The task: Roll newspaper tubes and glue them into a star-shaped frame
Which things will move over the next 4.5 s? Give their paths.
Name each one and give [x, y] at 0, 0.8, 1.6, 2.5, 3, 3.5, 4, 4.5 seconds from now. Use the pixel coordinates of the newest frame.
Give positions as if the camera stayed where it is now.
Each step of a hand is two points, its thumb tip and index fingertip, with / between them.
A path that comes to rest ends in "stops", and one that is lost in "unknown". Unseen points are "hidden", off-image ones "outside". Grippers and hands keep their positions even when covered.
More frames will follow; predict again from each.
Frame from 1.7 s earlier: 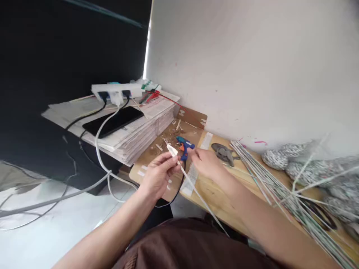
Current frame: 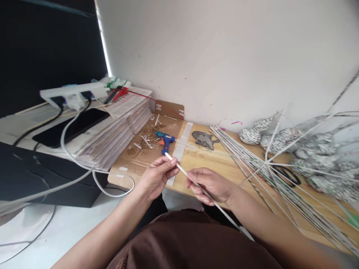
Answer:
rolled white paper tube: [206, 194] [218, 199] [223, 190] hidden hidden hidden hidden hidden
newspaper strip with green leaf print: [180, 148] [180, 148] [180, 148] [180, 148] [189, 158] [192, 163] [181, 177] [198, 169]
left hand: [176, 161]/[173, 162] [195, 169]/[192, 166] [190, 158]/[187, 159] [171, 188]/[176, 173] [184, 176]/[183, 177] [195, 155]/[191, 156] [180, 142]/[179, 150] [190, 165]/[187, 167]
right hand: [188, 173]/[188, 186] [209, 190]/[215, 204] [240, 202]/[230, 214] [219, 159]/[215, 159] [198, 177]/[193, 164] [200, 177]/[197, 181] [201, 173]/[198, 175] [214, 143]/[206, 144]

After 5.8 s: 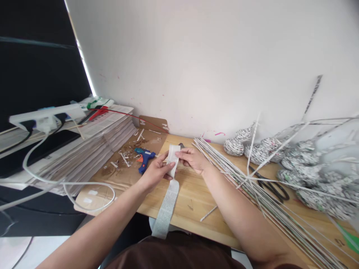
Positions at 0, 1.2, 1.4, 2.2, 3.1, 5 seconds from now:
newspaper strip with green leaf print: [171, 193] [175, 178] [176, 178] [182, 182] [177, 155] [190, 189]
pale printed newspaper strip: hidden [168, 161] [168, 161] [155, 176] [160, 168] [160, 168]
left hand: [177, 163]/[176, 153] [167, 169]/[163, 164] [167, 168]/[165, 157] [175, 144]/[173, 138] [171, 170]/[172, 171] [182, 159]/[184, 160]
right hand: [176, 152]/[177, 158] [189, 145]/[190, 147] [189, 145]/[189, 147] [196, 150]/[199, 156] [196, 151]/[199, 158] [190, 146]/[190, 150]

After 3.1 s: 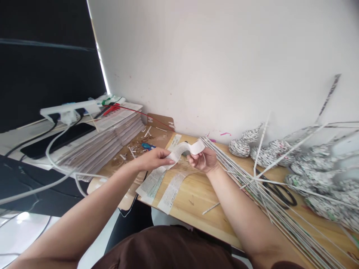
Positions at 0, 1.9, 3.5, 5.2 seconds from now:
newspaper strip with green leaf print: [181, 152] [193, 186] [189, 189] [182, 179]
left hand: [175, 164]/[175, 166] [186, 156]/[188, 157] [186, 161]/[184, 137] [156, 220]/[161, 216]
right hand: [199, 148]/[202, 156] [194, 144]/[194, 148] [191, 146]/[191, 150] [195, 143]/[189, 145]

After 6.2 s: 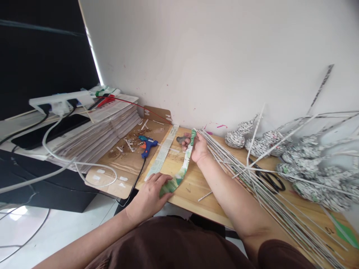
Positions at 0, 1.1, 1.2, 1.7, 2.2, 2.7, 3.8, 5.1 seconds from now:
newspaper strip with green leaf print: [184, 167] [170, 174] [172, 175] [174, 175] [173, 172] [172, 173] [175, 176] [155, 189]
right hand: [196, 130]/[187, 134] [175, 136]/[182, 145] [173, 140]/[181, 148] [173, 143]/[175, 146] [183, 137]/[184, 145] [187, 142]/[189, 138] [184, 135]/[182, 138] [178, 142]/[178, 146]

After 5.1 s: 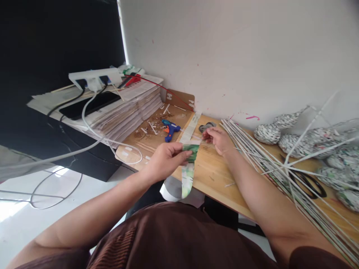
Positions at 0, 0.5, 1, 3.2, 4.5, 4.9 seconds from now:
newspaper strip with green leaf print: [188, 172] [197, 188] [193, 167] [196, 164] [194, 159] [194, 158]
grey cloth rag: [206, 128] [206, 128] [206, 128] [206, 128] [206, 128] [213, 133]
left hand: [193, 153]/[195, 153] [193, 183]/[209, 175] [198, 169]/[202, 163] [215, 129]/[214, 135] [211, 124]/[210, 127] [209, 122]/[209, 126]
right hand: [206, 129]/[205, 133] [201, 132]/[201, 138] [203, 130]/[202, 136] [212, 135]/[210, 137] [214, 128]/[209, 127] [219, 124]/[218, 136]

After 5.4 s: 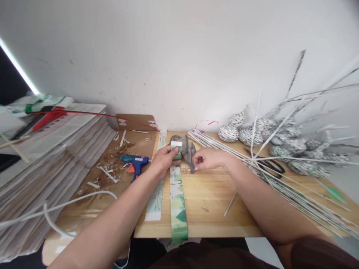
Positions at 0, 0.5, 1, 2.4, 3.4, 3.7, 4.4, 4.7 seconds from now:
left hand: [182, 147]/[181, 150] [185, 149]/[186, 152] [185, 148]/[187, 152] stops
right hand: [196, 170]/[198, 168] [186, 143]/[182, 143] [183, 145]/[180, 149] stops

